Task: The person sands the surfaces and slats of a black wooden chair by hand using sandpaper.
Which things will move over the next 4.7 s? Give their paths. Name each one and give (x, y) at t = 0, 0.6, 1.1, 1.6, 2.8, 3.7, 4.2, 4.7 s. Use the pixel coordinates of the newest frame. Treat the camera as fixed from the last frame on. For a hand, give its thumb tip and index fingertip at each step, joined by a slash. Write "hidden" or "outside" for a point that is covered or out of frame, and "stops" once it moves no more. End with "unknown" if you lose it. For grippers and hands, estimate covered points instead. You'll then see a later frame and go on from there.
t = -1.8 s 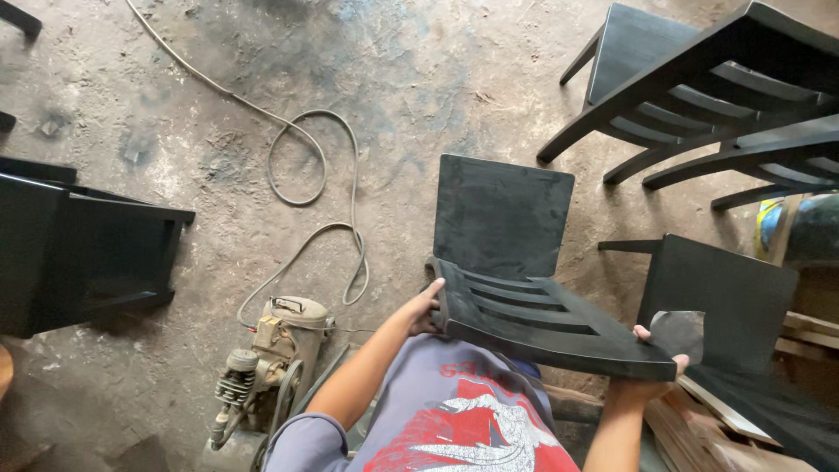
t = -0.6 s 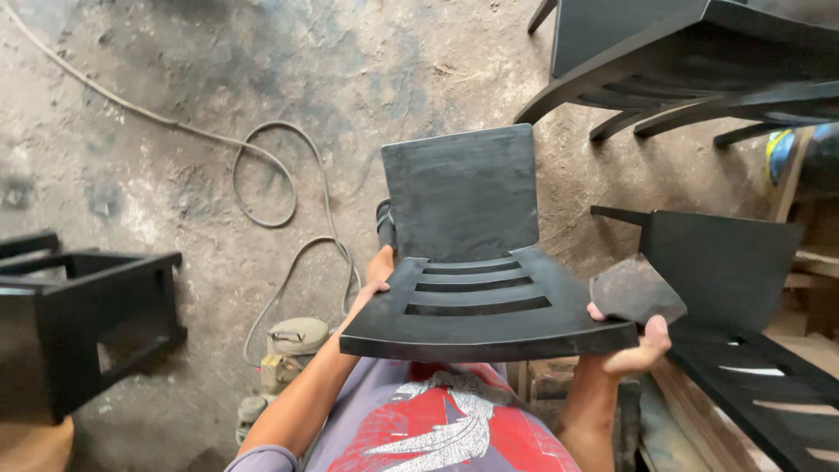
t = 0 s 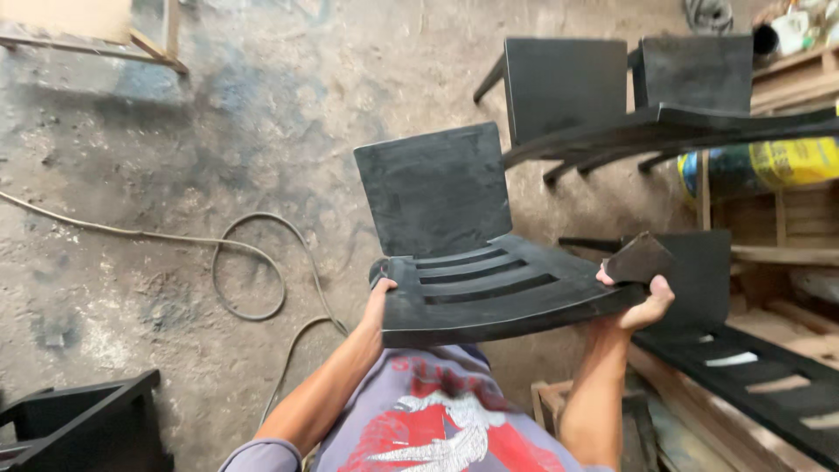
black slat-back wooden chair: (452, 243) (447, 225) (447, 216) stops
gray sandpaper sheet: (638, 260) (607, 257) (600, 244) (605, 242) (614, 249) stops
left hand: (394, 283)/(411, 289) (400, 263)/(418, 268) (388, 341)/(381, 349) (380, 366)/(368, 371) (362, 343)/(349, 341) (368, 346)/(354, 343) stops
right hand: (663, 279)/(634, 258) (627, 266)/(605, 252) (623, 258)/(594, 251) (628, 258)/(607, 242) (637, 266)/(614, 246) stops

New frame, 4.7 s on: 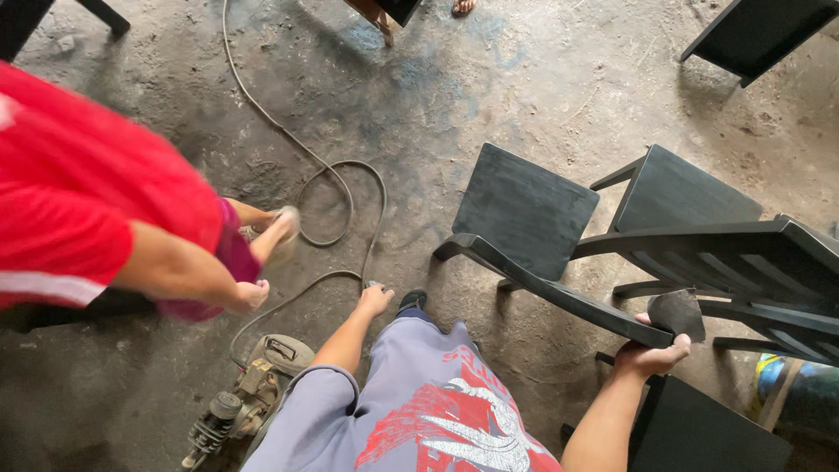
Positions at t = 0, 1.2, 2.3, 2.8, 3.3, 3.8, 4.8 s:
black slat-back wooden chair: (708, 433) (708, 433) (708, 433) (708, 433) outside outside outside
gray sandpaper sheet: (676, 315) (636, 382) outside outside outside outside outside
small yellow-backed sandpaper piece: (374, 285) (380, 307) outside outside outside outside outside
left hand: (398, 288)/(386, 281) (389, 291)/(389, 285) outside outside outside outside outside
right hand: (687, 339)/(668, 316) (649, 393)/(632, 391) outside outside outside outside outside

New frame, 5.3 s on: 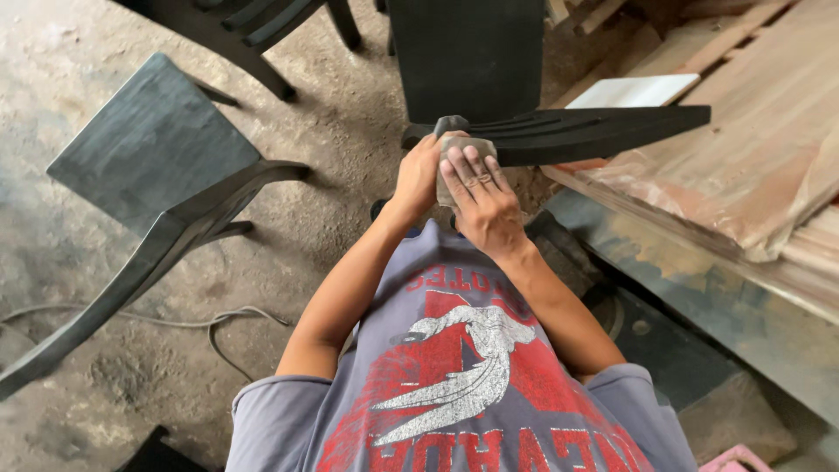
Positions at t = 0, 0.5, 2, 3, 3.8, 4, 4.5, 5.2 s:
black slat-back wooden chair: (492, 111) (488, 111) (507, 125) (495, 128) (493, 117) (494, 115) (498, 110) (515, 116)
gray sandpaper sheet: (465, 164) (553, 149) (458, 136) (561, 143) (494, 151) (730, 139) (686, 85) (702, 56)
small yellow-backed sandpaper piece: (450, 127) (449, 128) (433, 119) (432, 118) (437, 117) (437, 103) (503, 123) (497, 163)
left hand: (458, 164)/(463, 136) (462, 166)/(464, 136) (441, 152)/(440, 116) (442, 154)/(443, 120) (442, 157)/(449, 120) (434, 148)/(448, 107) (512, 163)/(515, 127) (512, 200)/(509, 170)
right hand: (474, 187)/(462, 157) (549, 181)/(547, 154) (491, 143)/(472, 135) (597, 139)/(589, 142) (505, 189)/(495, 156) (677, 168)/(692, 144) (729, 91)/(705, 74) (756, 55)/(717, 43)

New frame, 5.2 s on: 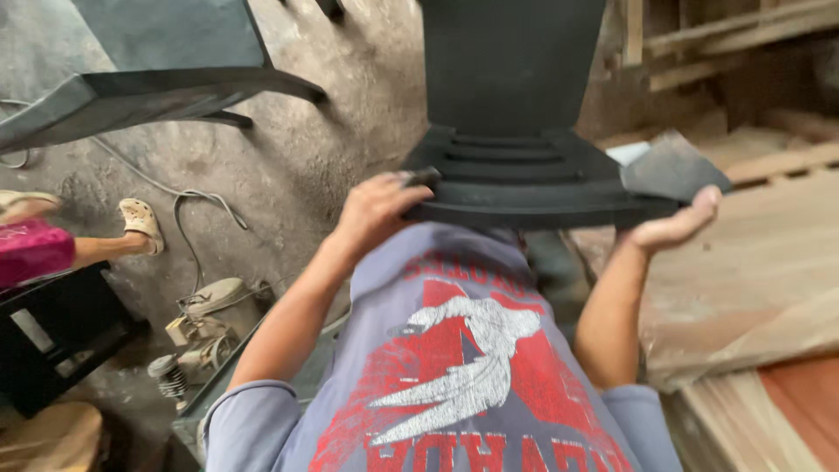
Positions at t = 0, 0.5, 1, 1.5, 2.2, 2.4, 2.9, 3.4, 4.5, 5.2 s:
black slat-back wooden chair: (509, 138) (431, 138) (413, 139) (408, 137) (425, 137) (430, 132) (406, 115) (374, 110) (389, 142) (389, 142)
gray sandpaper sheet: (674, 169) (481, 156) (432, 174) (495, 135) (512, 136) (510, 138) (509, 100) (502, 99) (498, 23) (461, 110)
small yellow-backed sandpaper piece: (419, 177) (361, 172) (360, 172) (363, 165) (399, 164) (425, 166) (435, 155) (360, 177) (354, 200) (460, 153)
left hand: (421, 219)/(425, 189) (371, 216)/(364, 185) (383, 216)/(368, 184) (386, 193)/(365, 182) (417, 186)/(397, 177) (448, 185)/(427, 178) (456, 177)/(434, 180) (372, 226)/(354, 203) (408, 217)/(369, 190) (488, 138)/(459, 146)
right hand: (718, 194)/(695, 163) (520, 181)/(510, 169) (427, 212)/(430, 183) (480, 162)/(481, 139) (508, 158)/(510, 137) (515, 158)/(512, 131) (529, 119)/(514, 106) (514, 102)/(505, 108) (503, 10)/(497, 20) (471, 102)/(451, 116)

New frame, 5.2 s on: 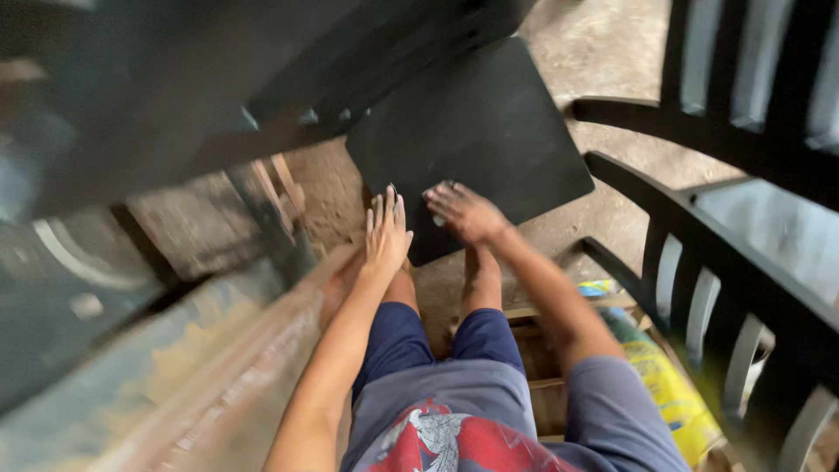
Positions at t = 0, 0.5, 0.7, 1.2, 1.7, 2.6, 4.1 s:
gray sandpaper sheet: (443, 205) (483, 88) (421, 149) (437, 89) (399, 131) (397, 261) hidden
small yellow-backed sandpaper piece: (389, 197) (376, 201) (372, 195) (371, 198) (375, 202) (336, 218) (371, 183)
left hand: (408, 232)/(398, 197) (420, 236)/(389, 189) (419, 236)/(386, 187) (414, 235)/(384, 190) (416, 231)/(379, 195) (363, 229)/(335, 212) (407, 229)/(385, 179)
right hand: (451, 215)/(436, 192) (465, 130)/(452, 101) (435, 145)/(423, 119) (412, 99)/(408, 86) (402, 144)/(392, 120) (403, 259)/(384, 242) (514, 191)/(510, 175)

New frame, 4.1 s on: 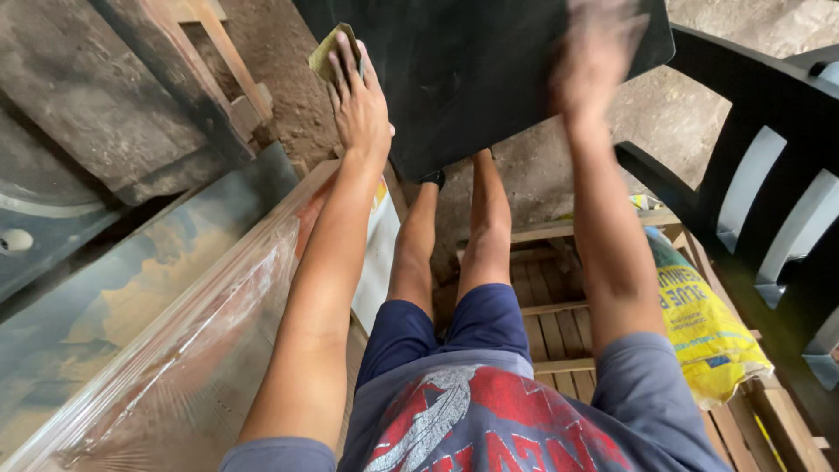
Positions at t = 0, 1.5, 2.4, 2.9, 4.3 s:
gray sandpaper sheet: hidden hidden hidden (666, 28) (393, 188)
small yellow-backed sandpaper piece: (334, 52) outside (328, 9) (330, 7) (366, 182)
left hand: (392, 126)/(354, 43) (406, 95)/outside (404, 102)/outside (405, 98)/outside (377, 180)/(394, 173)
right hand: (546, 61)/(543, 33) outside outside (660, 35)/(662, 33) (409, 168)/(400, 169)

